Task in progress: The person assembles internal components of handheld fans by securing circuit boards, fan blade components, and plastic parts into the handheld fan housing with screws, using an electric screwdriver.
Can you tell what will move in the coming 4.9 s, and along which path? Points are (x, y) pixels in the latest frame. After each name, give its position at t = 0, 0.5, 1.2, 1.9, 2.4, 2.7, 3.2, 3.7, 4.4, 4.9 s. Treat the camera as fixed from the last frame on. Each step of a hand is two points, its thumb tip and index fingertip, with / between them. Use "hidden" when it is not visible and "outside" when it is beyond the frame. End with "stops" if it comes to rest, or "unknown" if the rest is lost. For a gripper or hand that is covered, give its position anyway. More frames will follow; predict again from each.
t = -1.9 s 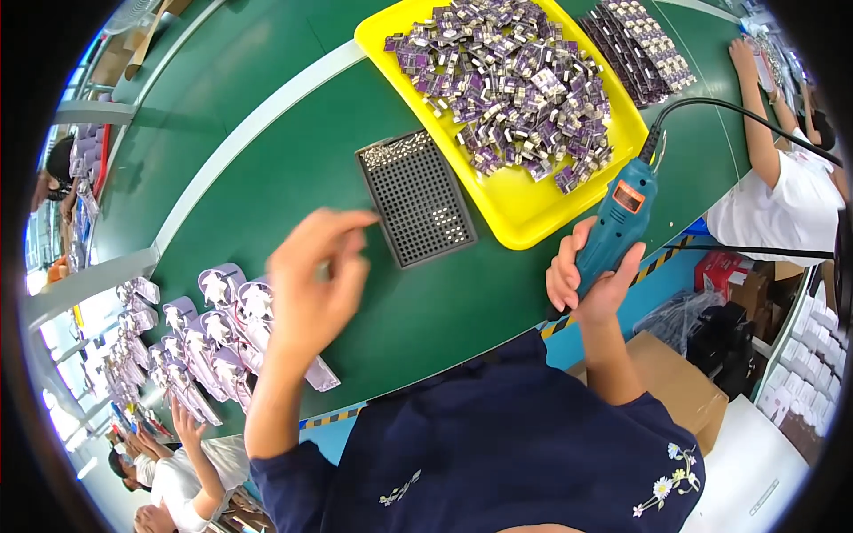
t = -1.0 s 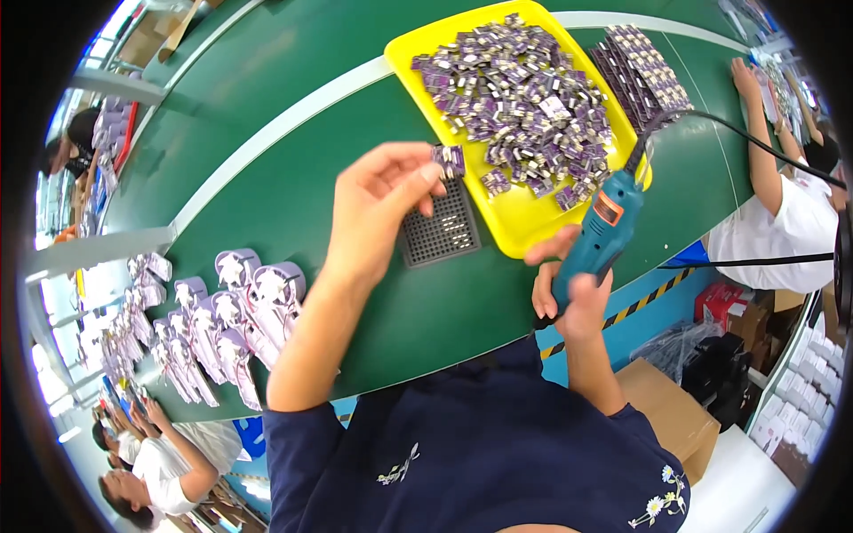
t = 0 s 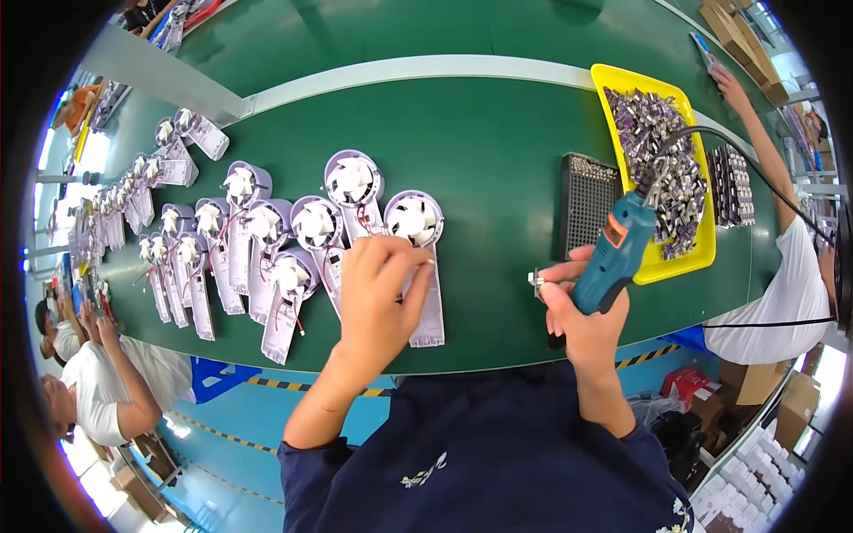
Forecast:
teal electric screwdriver: (610, 260) (590, 264) (565, 245) (534, 245) (559, 253) (563, 249) (588, 277) (752, 240) (696, 234) (686, 234)
small purple circuit board: (536, 281) (526, 297) (534, 277) (513, 265) hidden hidden hidden (536, 239) (545, 232) (548, 229)
lilac handheld fan housing: (418, 260) (423, 261) (514, 260) (510, 259) (529, 288) (526, 277) (538, 285) (538, 231) (544, 221) (548, 217)
left hand: (424, 270)/(423, 255) (407, 269)/(408, 258) (489, 251)/(496, 242) (490, 259)/(501, 244) (525, 274)/(531, 263) (528, 277)/(525, 259) (542, 293)/(541, 277) (529, 249)/(527, 228) (536, 245)/(537, 219) (544, 260)/(551, 239)
right hand: (549, 288)/(575, 252) (537, 301)/(557, 267) (543, 280)/(560, 245) (518, 276)/(533, 245) (541, 279)/(559, 245) (542, 280)/(560, 243) (561, 303)/(573, 260) (786, 308)/(770, 196) (735, 316)/(720, 197) (750, 278)/(725, 198)

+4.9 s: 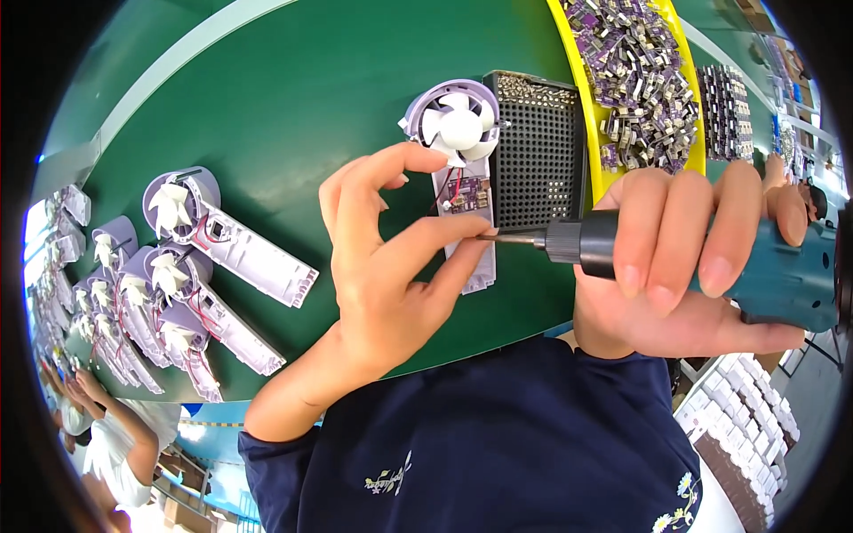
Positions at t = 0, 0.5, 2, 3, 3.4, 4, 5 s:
teal electric screwdriver: (706, 260) (698, 280) (724, 313) (676, 336) (674, 346) (716, 276) (548, 211)
small purple circuit board: (467, 195) (467, 195) (467, 195) (471, 197) (464, 196) (468, 188) (441, 214)
lilac handheld fan housing: (461, 181) (461, 181) (461, 181) (467, 183) (463, 189) (464, 186) (442, 224)
left hand: (465, 242)/(467, 220) (463, 247)/(467, 232) (479, 273)/(477, 261) (458, 211)/(459, 185) (461, 214)/(461, 187) (440, 201)/(440, 172) (418, 200)/(397, 190)
right hand: (781, 378)/(793, 233) (772, 424)/(803, 266) (762, 473)/(797, 342) (662, 469)/(714, 342) (673, 461)/(690, 319) (755, 335)/(713, 193) (497, 257)/(503, 217)

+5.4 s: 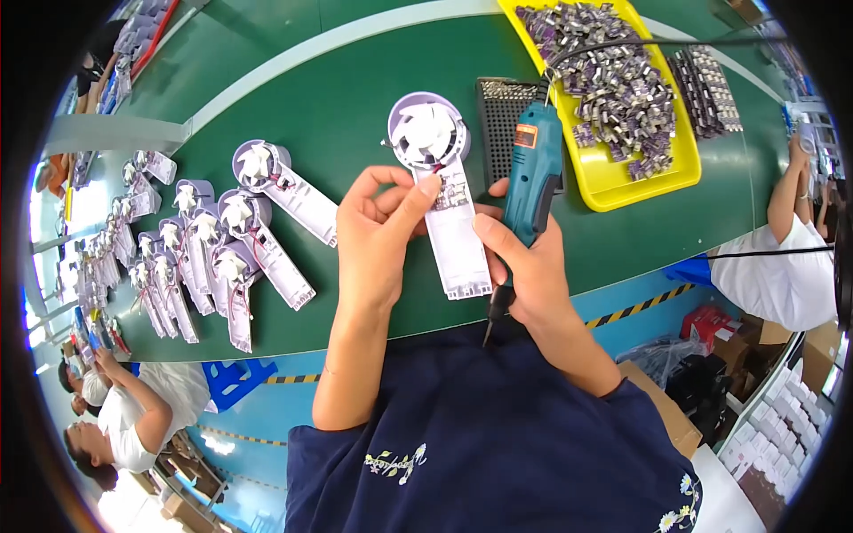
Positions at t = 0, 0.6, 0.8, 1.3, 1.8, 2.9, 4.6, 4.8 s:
teal electric screwdriver: (529, 189) (560, 153) (634, 177) (643, 239) (645, 286) (603, 44) (514, 173) (443, 176)
small purple circuit board: (449, 193) (487, 147) (412, 13) hidden hidden hidden hidden hidden
lilac handheld fan housing: (446, 193) (482, 143) (409, 14) outside hidden hidden hidden hidden
lilac handheld fan housing: (287, 191) (287, 191) (287, 191) (287, 191) (287, 191) (395, 164) (425, 210) (421, 224)
left hand: (431, 182)/(416, 182) (469, 131)/(451, 124) (396, 1)/(393, 2) outside outside (380, 180)/(384, 165) (411, 213)/(408, 212) (407, 214)/(407, 213)
right hand: (482, 221)/(492, 189) (513, 179)/(524, 148) (602, 187)/(599, 168) (633, 272)/(639, 268) (682, 285)/(653, 257) (594, 85)/(611, 52) (449, 216)/(462, 182) (431, 219)/(436, 178)

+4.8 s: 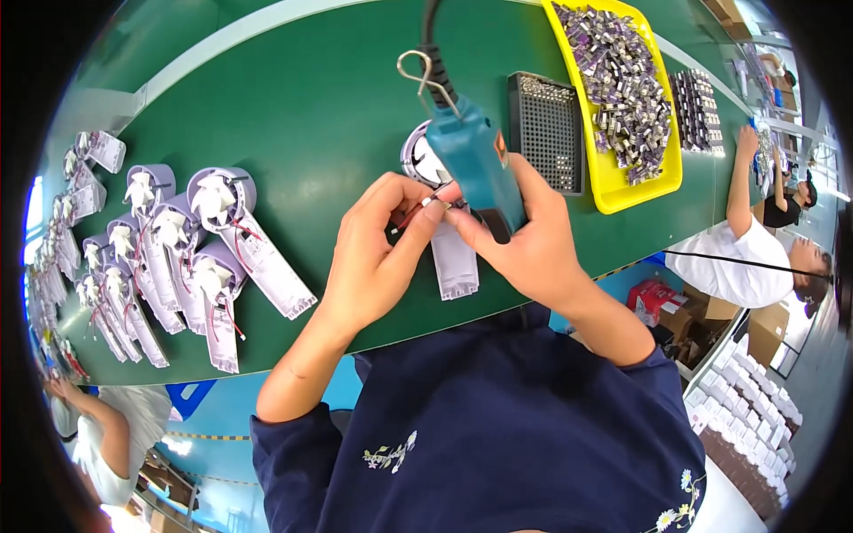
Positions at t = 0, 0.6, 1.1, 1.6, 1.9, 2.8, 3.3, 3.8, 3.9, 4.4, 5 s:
teal electric screwdriver: (476, 171) (478, 164) (476, 166) (458, 184) (449, 191) (760, 228) (707, 182) (689, 248) (683, 241) (662, 217) (662, 217)
lilac handheld fan housing: (446, 220) (439, 207) (434, 210) (431, 214) (438, 223) (478, 189) (477, 184) (480, 177) (479, 173) (540, 187) (540, 187)
small purple circuit board: (446, 203) (448, 216) (439, 215) (440, 219) (435, 220) (487, 192) (489, 188) (486, 181) (482, 175) hidden hidden
left hand: (434, 209)/(429, 207) (419, 197)/(418, 185) (419, 199)/(419, 186) (419, 205)/(421, 191) (422, 208)/(420, 192) (475, 208)/(473, 181) (475, 209)/(477, 177) (470, 191)/(467, 164) (467, 182)/(464, 154) (490, 188)/(499, 135) (652, 223)/(684, 209)
right hand: (459, 215)/(469, 173) (451, 223)/(464, 170) (459, 225)/(468, 179) (451, 227)/(467, 191) (448, 229)/(472, 188) (775, 303)/(786, 194) (740, 272)/(743, 155) (682, 230)/(687, 207) (670, 221)/(684, 215) (621, 267)/(625, 261) (493, 224)/(497, 223)

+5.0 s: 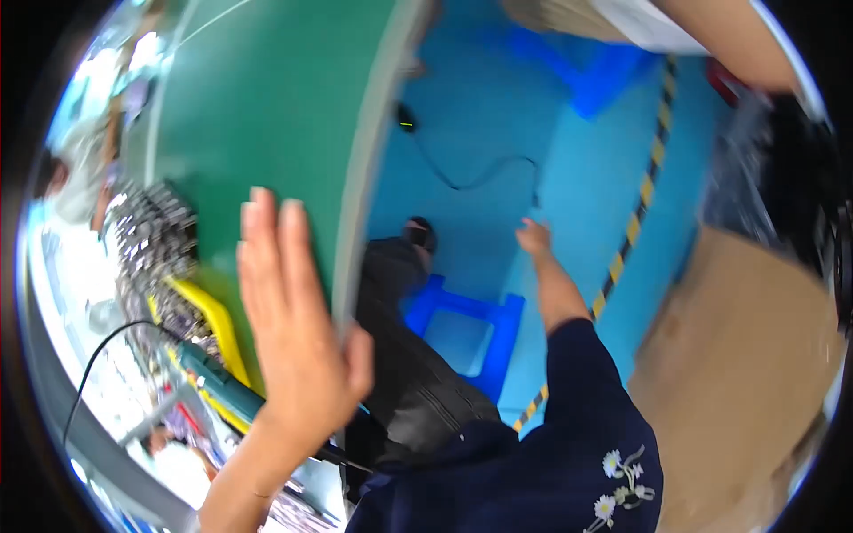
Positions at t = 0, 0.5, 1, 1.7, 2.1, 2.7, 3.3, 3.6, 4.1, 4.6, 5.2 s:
black power socket on cord: (536, 200) (508, 211) (457, 334) (720, 407) hidden hidden hidden hidden hidden hidden hidden
left hand: (327, 321)/(289, 205) (392, 311)/(321, 204) (141, 286)/(192, 260) (200, 405)/(233, 399) (161, 449)/(174, 440) (268, 429)/(262, 426) (222, 402)/(222, 400) (124, 401)/(108, 387) unknown
right hand: (510, 232)/(517, 221) (507, 221)/(509, 208) (464, 296)/(473, 278) (700, 483)/(697, 418) unknown

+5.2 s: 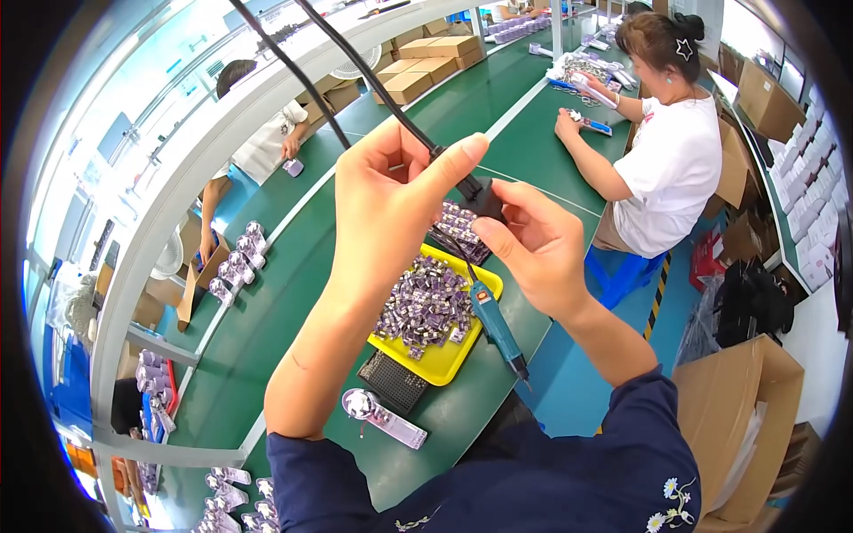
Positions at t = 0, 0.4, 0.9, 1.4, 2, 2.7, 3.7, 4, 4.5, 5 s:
teal electric screwdriver: (498, 329) (498, 329) (498, 329) (498, 329) (516, 321) (426, 342) (411, 364) (408, 361) (404, 359) (358, 399)
black power socket on cord: (486, 203) (477, 217) (479, 202) hidden hidden hidden hidden hidden hidden hidden
black power plug on cord: (462, 180) (450, 196) (446, 176) hidden hidden hidden hidden hidden hidden hidden
left hand: (471, 149)/(423, 177) (451, 155)/(413, 190) (469, 158)/(421, 199) (452, 166)/(441, 186) (397, 438)/(374, 417) (394, 432)/(383, 429) (397, 435)/(388, 426) (397, 433)/(386, 424) (395, 433)/(386, 424) (399, 429)/(391, 419)
right hand: (478, 232)/(479, 184) (465, 241)/(476, 193) (460, 224)/(475, 180) (460, 197)/(466, 166) (508, 314)/(528, 283) (457, 339)/(423, 291) (429, 388)/(389, 341) (435, 384)/(388, 337) (428, 376)/(387, 329) (381, 418)/(333, 368)

